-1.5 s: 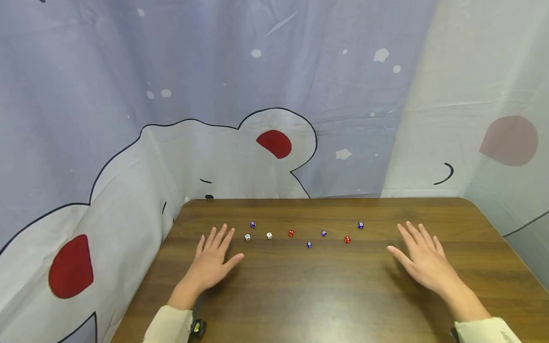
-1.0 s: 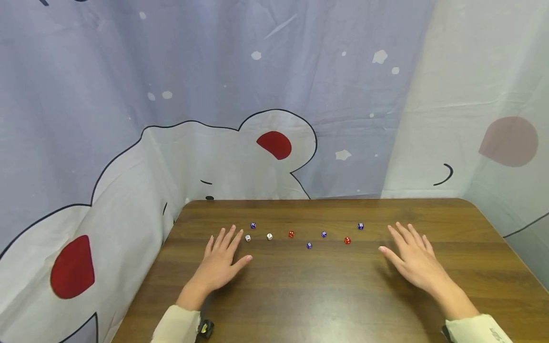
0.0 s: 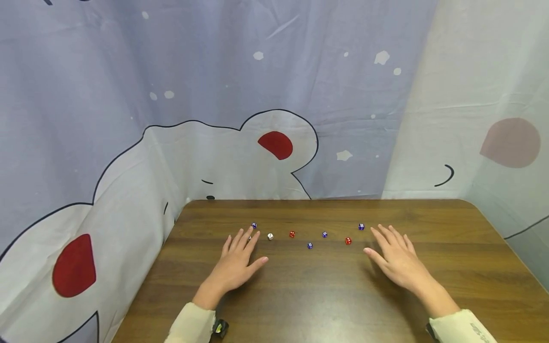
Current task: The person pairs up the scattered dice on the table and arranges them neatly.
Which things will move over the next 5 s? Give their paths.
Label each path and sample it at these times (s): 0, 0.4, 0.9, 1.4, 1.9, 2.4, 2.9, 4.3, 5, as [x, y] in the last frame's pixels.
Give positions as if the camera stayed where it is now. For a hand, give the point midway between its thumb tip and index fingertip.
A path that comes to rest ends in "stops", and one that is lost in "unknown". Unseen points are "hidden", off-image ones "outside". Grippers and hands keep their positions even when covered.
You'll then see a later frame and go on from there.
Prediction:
blue die: [310, 246] [310, 246] [310, 246] [310, 246] [310, 246] [310, 246] [310, 246] [310, 255] [309, 269]
left hand: [260, 243] [268, 244] [278, 245] [287, 246] [295, 247] [301, 247] [304, 246] [305, 255] [303, 269]
right hand: [364, 237] [357, 238] [345, 239] [334, 240] [323, 242] [315, 245] [311, 246] [308, 255] [307, 269]

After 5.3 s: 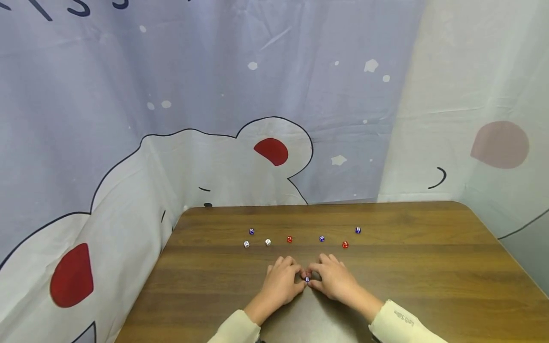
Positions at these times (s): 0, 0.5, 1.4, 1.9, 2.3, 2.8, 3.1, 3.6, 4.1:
blue die: [307, 279] [307, 291] [309, 310] [309, 315] stops
left hand: [301, 279] [301, 290] [301, 309] [302, 313] stops
right hand: [305, 279] [304, 289] [307, 308] [306, 314] [310, 311] [317, 272] [320, 251] [319, 238] [318, 237]

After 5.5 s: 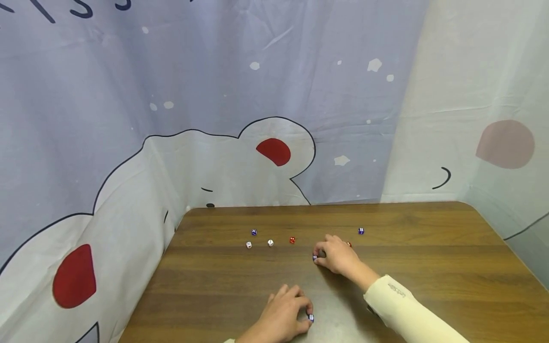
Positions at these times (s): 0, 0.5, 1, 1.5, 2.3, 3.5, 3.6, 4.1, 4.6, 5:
blue die: [315, 258] [317, 268] [321, 279] [322, 287] [323, 302] [319, 319] stops
left hand: [307, 319] [306, 318] [307, 318] [307, 319] [307, 318] [309, 320] [310, 321] [310, 323] [306, 321] [298, 299]
right hand: [313, 259] [315, 268] [318, 277] [319, 286] [320, 302] [315, 318] [313, 319] stops

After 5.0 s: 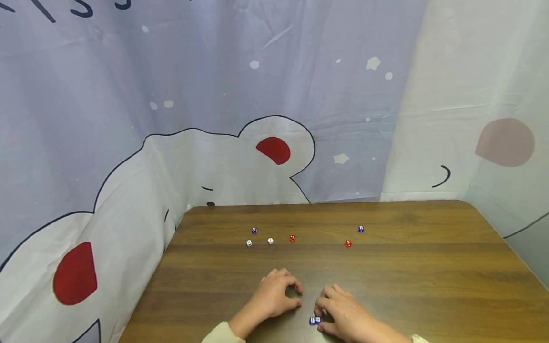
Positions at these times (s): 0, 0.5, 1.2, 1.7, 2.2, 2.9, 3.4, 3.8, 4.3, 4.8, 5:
red die: [292, 238] [292, 238] [292, 238] [292, 238] [295, 242] [303, 249] [303, 253] [303, 257] [304, 262] [304, 268] [304, 270]
left hand: [298, 297] [291, 260] [288, 237] [289, 237] [292, 241] [300, 249] [300, 253] [300, 257] [301, 262] [302, 267] [301, 270]
right hand: [314, 321] [314, 321] [314, 322] [314, 322] [314, 322] [313, 321] [314, 322] [315, 321] [319, 314] [321, 301] [324, 291]

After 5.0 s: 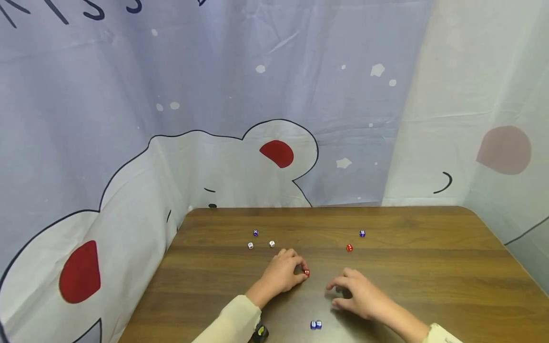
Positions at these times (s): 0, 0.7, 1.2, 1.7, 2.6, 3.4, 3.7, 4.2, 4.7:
red die: [306, 272] [304, 279] [305, 284] [307, 288] [309, 295] stops
red die: [349, 248] [349, 248] [349, 248] [349, 248] [349, 248] [348, 257] [346, 260] [344, 266] [343, 273]
left hand: [303, 273] [301, 279] [302, 284] [303, 288] [307, 294] stops
right hand: [326, 294] [341, 264] [347, 253] [346, 247] [345, 248] [344, 258] [343, 262] [341, 268] [339, 275]

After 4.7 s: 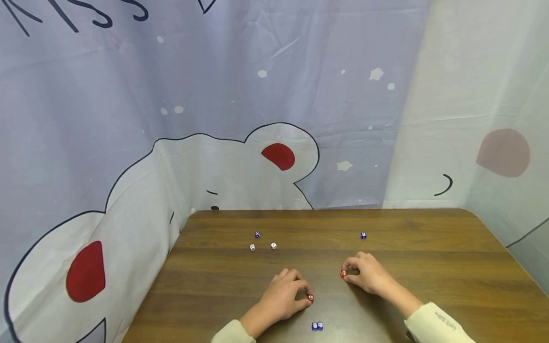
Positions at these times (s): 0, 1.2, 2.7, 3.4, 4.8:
red die: [344, 274] [334, 289] [322, 302] stops
left hand: [307, 297] [309, 299] [310, 301] [310, 302] [275, 258]
right hand: [340, 276] [331, 290] [319, 301] stops

